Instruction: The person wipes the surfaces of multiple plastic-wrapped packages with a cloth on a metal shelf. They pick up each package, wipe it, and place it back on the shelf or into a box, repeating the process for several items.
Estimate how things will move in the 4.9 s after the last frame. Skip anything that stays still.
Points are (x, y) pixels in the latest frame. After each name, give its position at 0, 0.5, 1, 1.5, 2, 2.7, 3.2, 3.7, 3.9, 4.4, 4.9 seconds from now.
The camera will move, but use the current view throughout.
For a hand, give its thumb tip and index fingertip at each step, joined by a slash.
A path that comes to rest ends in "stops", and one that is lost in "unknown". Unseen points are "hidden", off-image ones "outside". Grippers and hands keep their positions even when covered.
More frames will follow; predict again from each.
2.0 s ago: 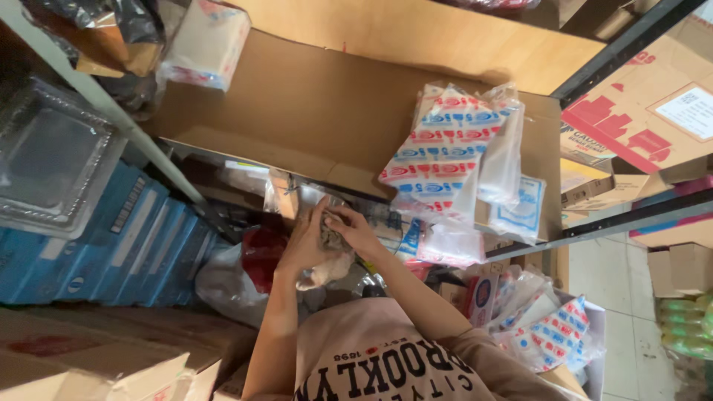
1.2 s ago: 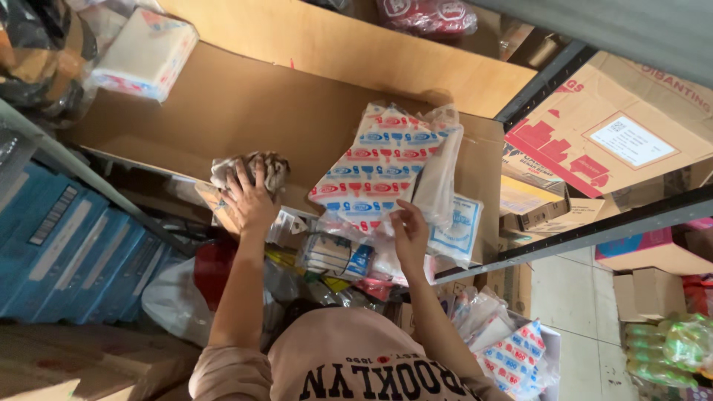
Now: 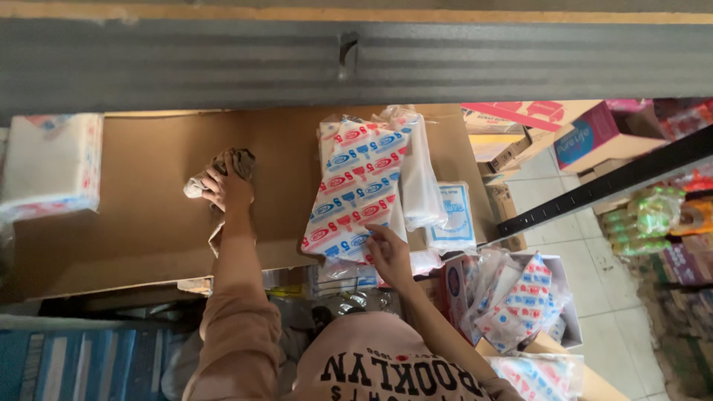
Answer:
brown cleaning cloth: (225, 176) (260, 163) (276, 225) (289, 277) (284, 294) (215, 262) stops
stack of red-and-blue printed packs: (356, 187) (356, 187) (356, 187) (356, 187) (356, 187) (370, 207) (375, 197) (368, 193) (362, 192) (325, 182) (280, 178)
left hand: (248, 177)/(225, 151) (283, 170)/(271, 144) (299, 226)/(293, 205) (313, 291)/(307, 263) (283, 295)/(274, 269) (318, 232)/(289, 210) (359, 230)/(334, 216) (350, 237)/(328, 218) (342, 236)/(319, 217) (309, 229)/(289, 214) (262, 224)/(237, 210)
right hand: (369, 241)/(368, 226) (365, 242)/(364, 226) (354, 250)/(353, 229) (335, 287)/(327, 275) (352, 271)/(344, 259) (411, 235)/(419, 219) (398, 240)/(419, 221) (384, 236)/(407, 214) (375, 235)/(403, 210) (341, 224)/(368, 195) (295, 217)/(321, 184)

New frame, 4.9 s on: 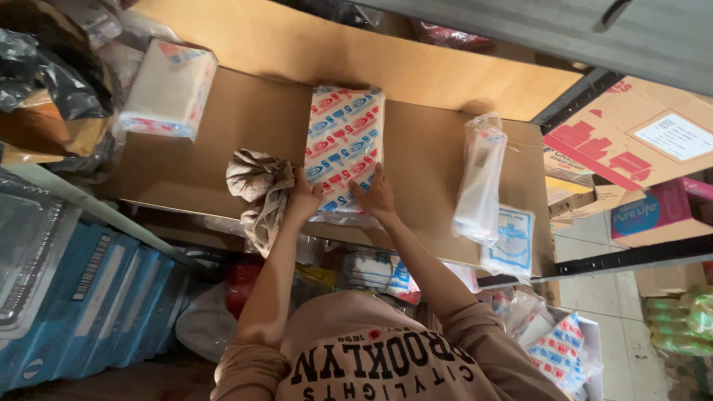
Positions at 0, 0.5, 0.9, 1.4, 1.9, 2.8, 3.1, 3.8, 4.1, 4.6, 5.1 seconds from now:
brown cleaning cloth: (261, 192) (261, 192) (261, 192) (261, 192) (261, 192) (261, 192) (261, 192) (261, 192) (130, 176) (137, 199) (323, 211)
stack of red-and-blue printed packs: (344, 150) (305, 140) (278, 137) (246, 132) (229, 125) (228, 127) (232, 126) stops
left hand: (320, 183)/(302, 164) (277, 177)/(244, 163) (248, 173)/(212, 163) (205, 163)/(161, 157) (175, 177)/(135, 167) (187, 175)/(146, 152) (195, 171)/(155, 153) (195, 162)/(148, 154) (165, 172)/(137, 173) (157, 214)/(138, 215) (327, 222)/(321, 201)
right hand: (351, 186)/(382, 164) (309, 173)/(340, 148) (280, 168)/(312, 144) (242, 163)/(275, 138) (227, 176)/(251, 131) (234, 191)/(250, 136) (237, 153)/(254, 167) (236, 171)/(237, 182) (238, 174)/(237, 176) (254, 221)/(255, 197) (332, 244)/(345, 189)

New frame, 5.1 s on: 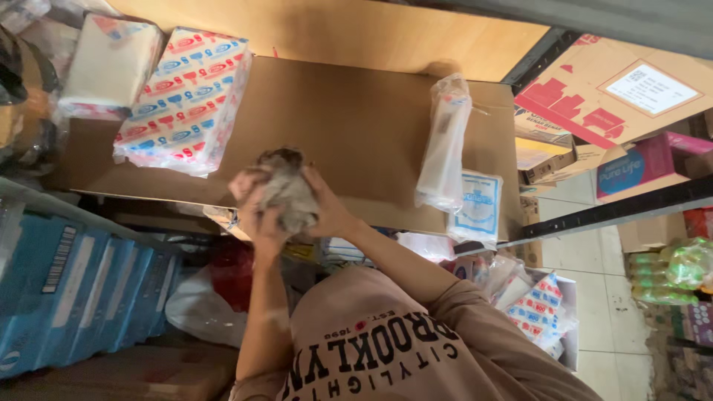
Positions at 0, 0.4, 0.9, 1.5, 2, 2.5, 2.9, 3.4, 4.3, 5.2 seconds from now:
brown cleaning cloth: (283, 194) (371, 90) (402, 87) (368, 172) (403, 233) (475, 219) (502, 212) (430, 182) (463, 136) (482, 177)
long clear plastic-wrapped pack: (443, 145) (443, 145) (443, 145) (443, 145) (443, 145) (443, 145) (448, 143) (377, 131) (305, 138) (305, 138)
left hand: (283, 205)/(274, 183) (338, 181)/(322, 161) (353, 180)/(330, 162) (325, 179)/(303, 169) (325, 151)/(321, 138) (418, 160)/(395, 145) (449, 181)/(418, 153) (371, 166)/(345, 141) (409, 188)/(401, 168) (419, 195)/(409, 177)
right hand: (294, 228)/(303, 168) (366, 112)/(375, 75) (376, 113)/(392, 73) (346, 201)/(338, 177) (397, 263)/(377, 251) (505, 227)/(502, 218) (489, 206)/(521, 189) (405, 184)/(440, 164) (460, 139)/(473, 112) (440, 198)/(445, 167)

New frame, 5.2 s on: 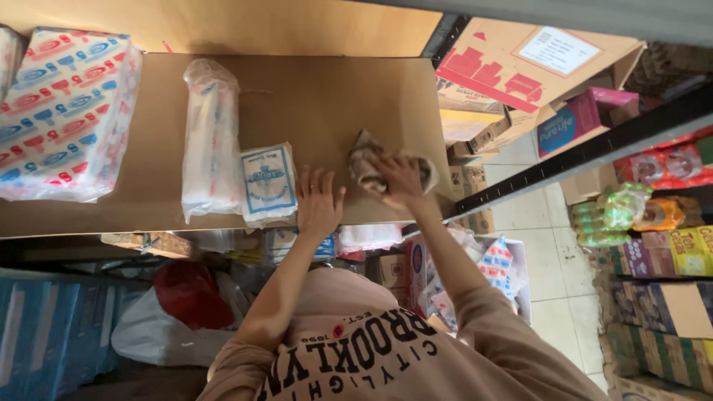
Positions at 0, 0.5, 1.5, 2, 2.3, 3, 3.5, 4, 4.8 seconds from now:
brown cleaning cloth: (388, 169) (393, 211) (442, 138) (369, 188) (447, 161) (368, 146) (430, 129) (308, 129) (414, 106)
left hand: (342, 191)/(330, 173) (339, 191)/(328, 173) (329, 189)/(317, 172) stops
right hand: (367, 190)/(367, 156) (379, 226)/(379, 198) (430, 138)/(450, 117) (347, 193)/(357, 170) (442, 154)/(458, 140) (353, 147)/(363, 132) (419, 126)/(445, 112) (301, 155)/(282, 133) (394, 110)/(414, 84)

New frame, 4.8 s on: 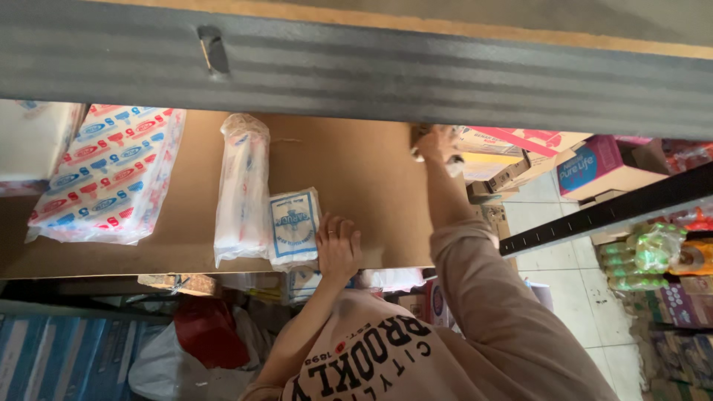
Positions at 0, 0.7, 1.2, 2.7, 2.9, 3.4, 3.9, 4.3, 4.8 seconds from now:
brown cleaning cloth: (435, 145) (355, 199) (440, 184) (426, 167) (360, 198) (380, 253) (388, 198) (346, 193) (339, 223)
small white pack with blue label: (294, 228) (294, 228) (294, 228) (298, 225) (299, 224) (326, 212) (335, 228) (332, 230) (332, 248)
left hand: (356, 232)/(351, 224) (359, 236)/(341, 217) (364, 242)/(351, 220) (326, 264)/(312, 243) (318, 259)/(306, 249) (295, 226)/(295, 223) (335, 254)/(297, 233) (343, 263)/(304, 239) (346, 263)/(305, 237)
right hand: (415, 149)/(434, 124) (349, 210)/(347, 183) (427, 205)/(431, 173) (414, 181)/(414, 153) (358, 217)/(344, 194) (388, 264)/(383, 239) (388, 217)/(390, 192) (343, 218)/(319, 203) (341, 251)/(317, 240)

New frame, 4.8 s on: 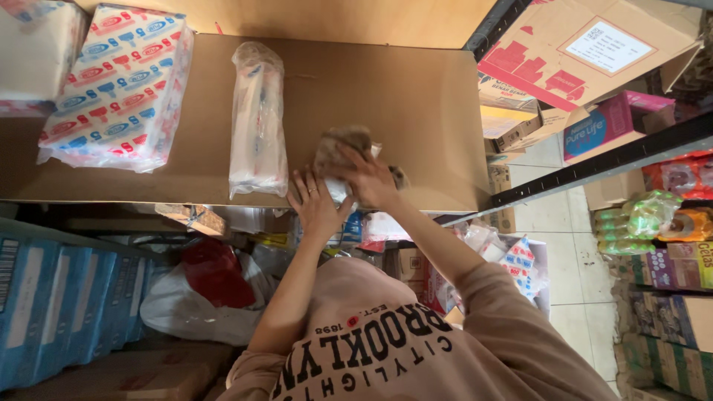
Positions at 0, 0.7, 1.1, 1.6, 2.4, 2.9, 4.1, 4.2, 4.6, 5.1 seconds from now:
brown cleaning cloth: (351, 154) (403, 120) (429, 113) (359, 157) (368, 134) (358, 157) (410, 161) (385, 162) (313, 203) (317, 202)
small white pack with blue label: (336, 187) (349, 163) (363, 171) (346, 192) (355, 179) (346, 183) (349, 166) (324, 150) (296, 126) (318, 149)
left hand: (352, 198)/(314, 167) (345, 165)/(329, 157) (384, 204)/(377, 192) (361, 211)/(353, 202) (361, 209)/(354, 201) (358, 207)/(352, 199) (342, 168)/(329, 157) (323, 155)/(307, 144) (296, 144)/(278, 138) (316, 156)/(291, 138)
right hand: (349, 183)/(327, 169) (408, 118)/(412, 101) (454, 110)/(449, 92) (362, 171)/(364, 137) (370, 155)/(352, 129) (358, 177)/(340, 161) (433, 148)/(426, 137) (419, 149)/(404, 139) (345, 145)/(341, 134) (335, 165)/(344, 144)

